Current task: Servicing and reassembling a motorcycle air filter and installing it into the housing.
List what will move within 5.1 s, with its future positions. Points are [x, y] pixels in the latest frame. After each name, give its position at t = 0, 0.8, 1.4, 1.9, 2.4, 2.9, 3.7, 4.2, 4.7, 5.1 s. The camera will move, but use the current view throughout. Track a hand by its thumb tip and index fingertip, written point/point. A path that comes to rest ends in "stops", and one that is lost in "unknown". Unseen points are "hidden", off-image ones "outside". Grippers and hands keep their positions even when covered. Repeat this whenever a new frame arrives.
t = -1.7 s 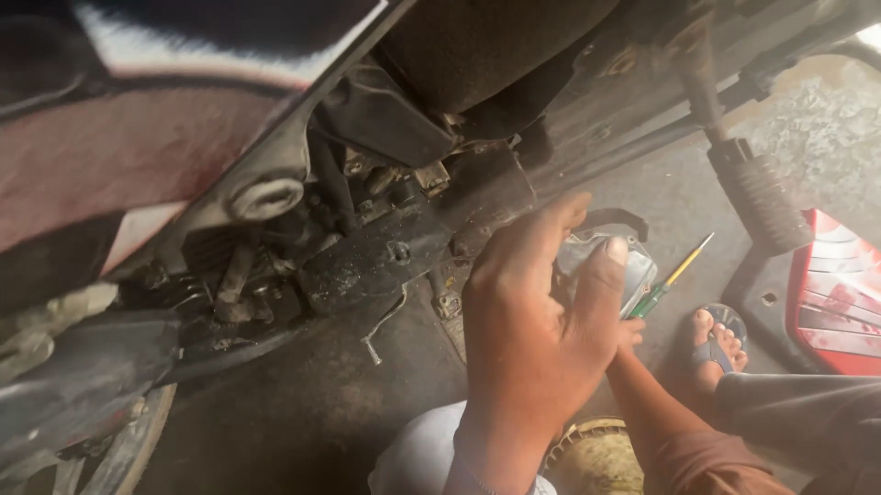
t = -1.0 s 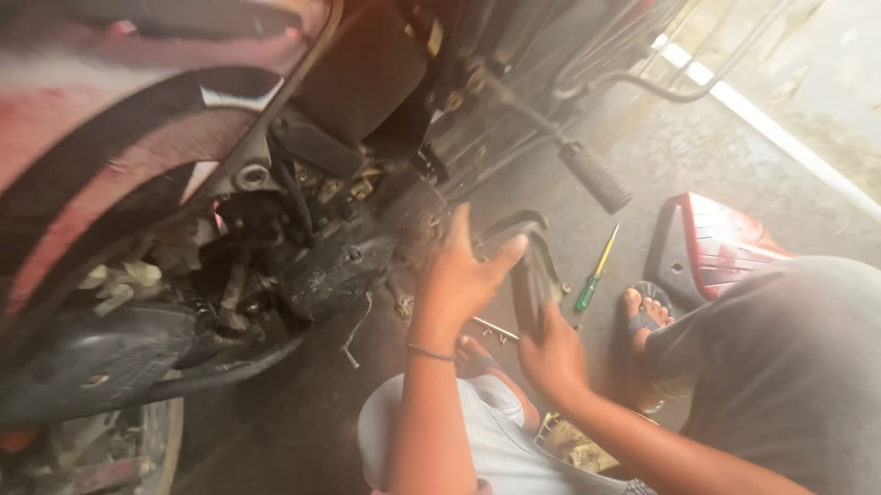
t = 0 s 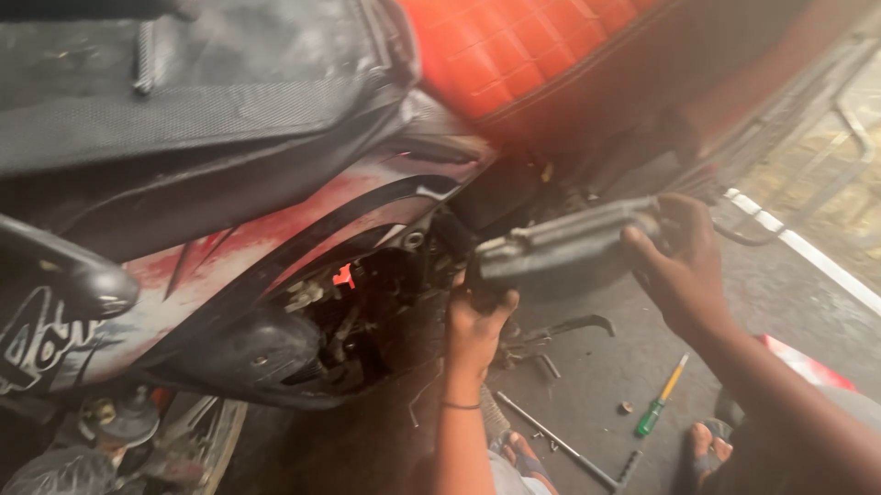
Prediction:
dark grey air filter cover: [571, 250] [495, 205] [494, 202] [491, 199] [491, 208] [476, 207] [497, 208] [508, 203] [517, 189] [479, 198]
green and yellow screwdriver: [658, 403] [658, 403] [658, 403] [658, 403] [658, 403] [658, 403] [658, 403] [658, 403] [652, 366] [564, 395]
left hand: [520, 294]/[490, 257] [477, 256]/[451, 265] [480, 262]/[433, 252] [467, 254]/[430, 250] [477, 255]/[426, 246] [490, 258]/[437, 253] [494, 249]/[425, 246] [513, 240]/[434, 243] [520, 237]/[441, 254] [505, 269]/[420, 274]
right hand: [631, 235]/[655, 206] [563, 199]/[587, 171] [566, 195]/[605, 156] [557, 193]/[591, 160] [558, 201]/[586, 159] [606, 199]/[615, 177] [586, 273]/[601, 249] [626, 457]/[645, 456] [654, 403]/[670, 397] [573, 436]/[576, 434]

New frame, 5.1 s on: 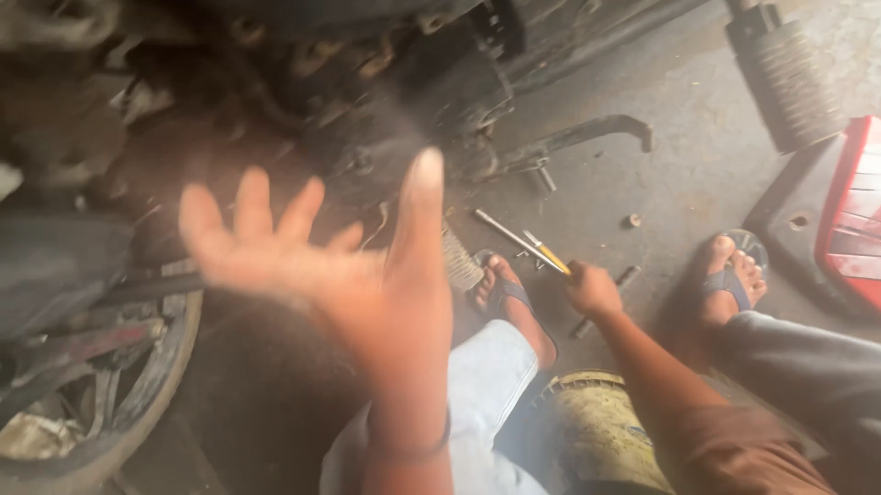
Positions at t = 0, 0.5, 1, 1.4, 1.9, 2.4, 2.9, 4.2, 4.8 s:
green and yellow screwdriver: [557, 263] [539, 245] [620, 267] [647, 320] [595, 330] [592, 343] [474, 346] [378, 323] [408, 278]
small metal screw: hidden hidden hidden [590, 284] [438, 168] [406, 211] [295, 114] outside [211, 70]
left hand: [426, 170]/[195, 210] [427, 199]/[350, 154] [496, 262]/[461, 225] [589, 292]/[578, 279] [418, 167]/[434, 160] [376, 193]/[411, 200] [257, 97]/[285, 93] [327, 166]/[350, 145] [289, 197]/[339, 168]
right hand: [565, 278]/[569, 273] [547, 259]/[546, 258] [590, 259]/[592, 258] [579, 313]/[606, 297] [596, 396]/[612, 315] [605, 400]/[610, 335] [507, 419]/[504, 355] outside/[386, 461] [529, 408]/[513, 381]

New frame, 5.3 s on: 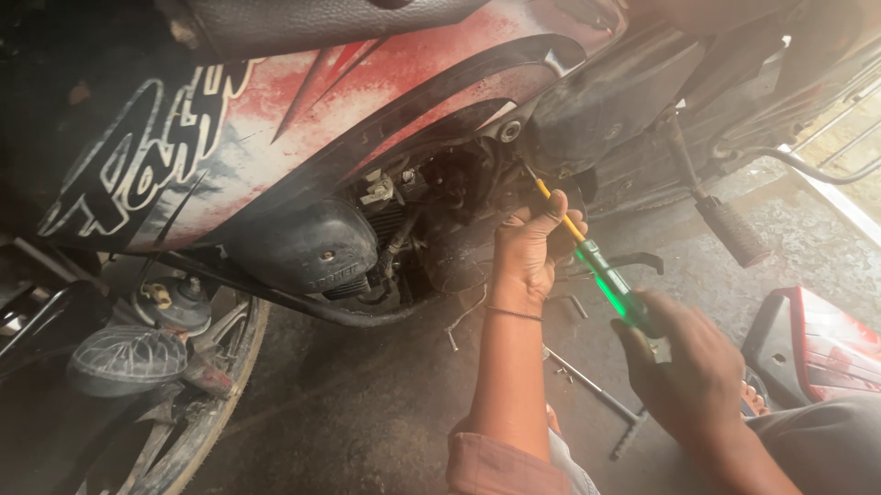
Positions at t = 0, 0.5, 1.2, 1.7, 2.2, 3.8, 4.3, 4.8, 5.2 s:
green and yellow screwdriver: [582, 242] [580, 244] [577, 240] [560, 248] [541, 227] hidden [679, 310] [637, 309] [618, 303]
small metal screw: hidden hidden hidden hidden hidden [513, 406] [515, 350] [519, 229] [523, 225]
left hand: [564, 199]/[565, 203] [563, 206]/[569, 205] [564, 211]/[562, 216] [538, 225]/[552, 212] [506, 203]/[514, 199] [519, 397]/[517, 394] [575, 293]/[577, 288] [515, 235]/[518, 228] [521, 229]/[525, 224]
right hand: [620, 324]/[640, 292] [625, 319]/[638, 301] [609, 323]/[627, 286] [601, 311]/[604, 309] [577, 278]/[591, 250] unknown

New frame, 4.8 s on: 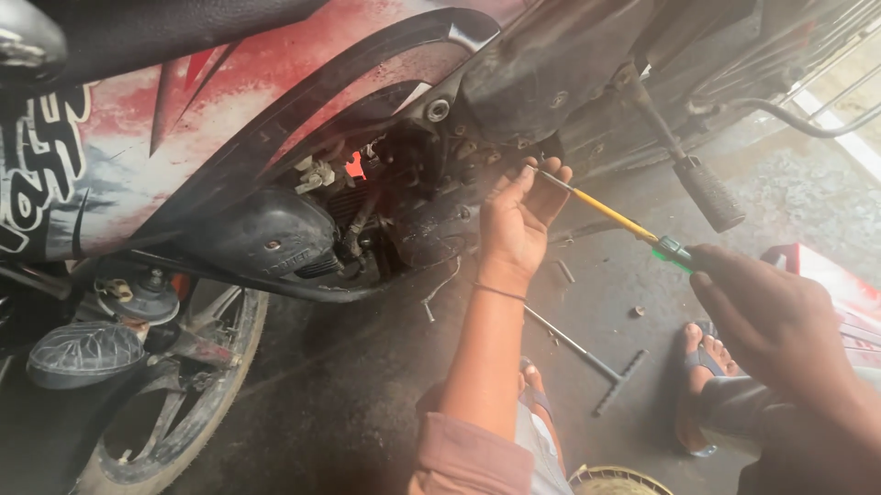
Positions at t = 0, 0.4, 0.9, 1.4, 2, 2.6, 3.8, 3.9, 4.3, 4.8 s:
green and yellow screwdriver: [655, 241] [635, 235] [585, 232] [586, 231] [603, 220] [596, 225] [592, 226] [595, 222] [587, 225] [596, 226]
small metal screw: [534, 168] [538, 164] [534, 152] [534, 140] [539, 139] [537, 145] [533, 143] stops
left hand: [529, 172]/[532, 164] [536, 167]/[540, 162] [533, 158]/[540, 155] [563, 181]/[568, 180] [587, 184]/[586, 186] [590, 189]/[591, 197] [609, 214]/[592, 205] [606, 212]/[594, 199] [597, 216]/[586, 203] [604, 215]/[588, 202]
right hand: [703, 284]/[701, 254] [667, 280]/[665, 252] [597, 282]/[600, 241] [597, 267]/[602, 246] [634, 274]/[645, 246] [626, 278]/[639, 258] [613, 264]/[623, 263] [614, 268]/[636, 250] [617, 268]/[625, 258] [617, 270]/[627, 257]

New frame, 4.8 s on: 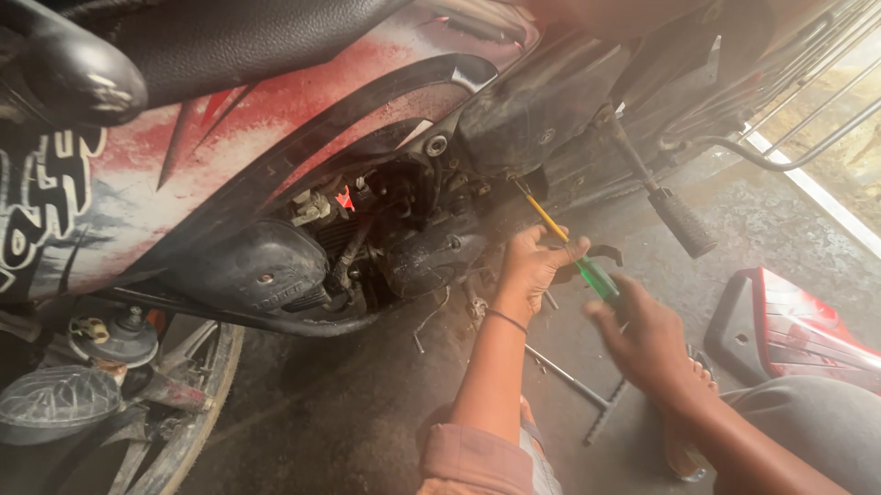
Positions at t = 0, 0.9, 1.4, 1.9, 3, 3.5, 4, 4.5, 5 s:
green and yellow screwdriver: [578, 257] [573, 263] [603, 277] [781, 286] hidden [531, 218] [525, 203] [644, 283] [690, 312]
small metal screw: [544, 368] [544, 368] [544, 368] [549, 356] [596, 296] [588, 270] [578, 240] [567, 204] [636, 199]
left hand: [585, 247]/[569, 234] [570, 238]/[571, 231] [547, 379]/[539, 380] [539, 383]/[533, 383] [526, 319]/[532, 318] [504, 299]/[503, 301] [490, 248]/[493, 245] [485, 200]/[498, 200] [575, 189]/[584, 193]
right hand: [600, 301]/[609, 287] [598, 288]/[598, 298] [660, 308]/[642, 319] [709, 374]/[702, 383] unknown

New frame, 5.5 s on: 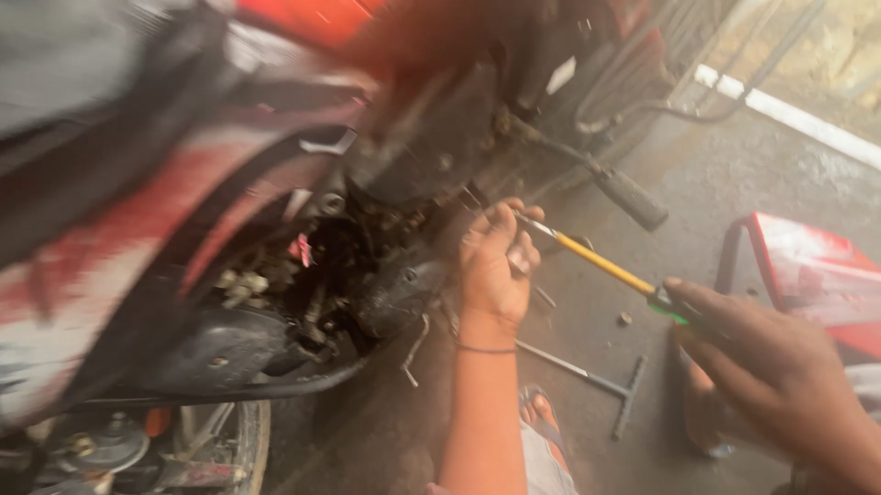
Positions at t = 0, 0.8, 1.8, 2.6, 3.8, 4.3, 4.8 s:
green and yellow screwdriver: [652, 293] [565, 225] [556, 210] [539, 193] [542, 199] [540, 198] [538, 205]
small metal screw: [518, 214] [486, 154] [492, 154] [477, 151] [485, 152] [482, 155] [482, 160]
left hand: [505, 208]/[517, 205] [484, 159]/[494, 151] [522, 182]/[533, 178] [530, 176]/[535, 179] [530, 177]/[542, 181] [530, 180]/[534, 183] [524, 184]/[532, 182]
right hand: [685, 342]/[679, 291] [586, 269]/[574, 225] [576, 233]/[573, 208] [591, 238]/[596, 245] [586, 248]/[599, 238] [584, 250]/[599, 239] [580, 256]/[595, 246]

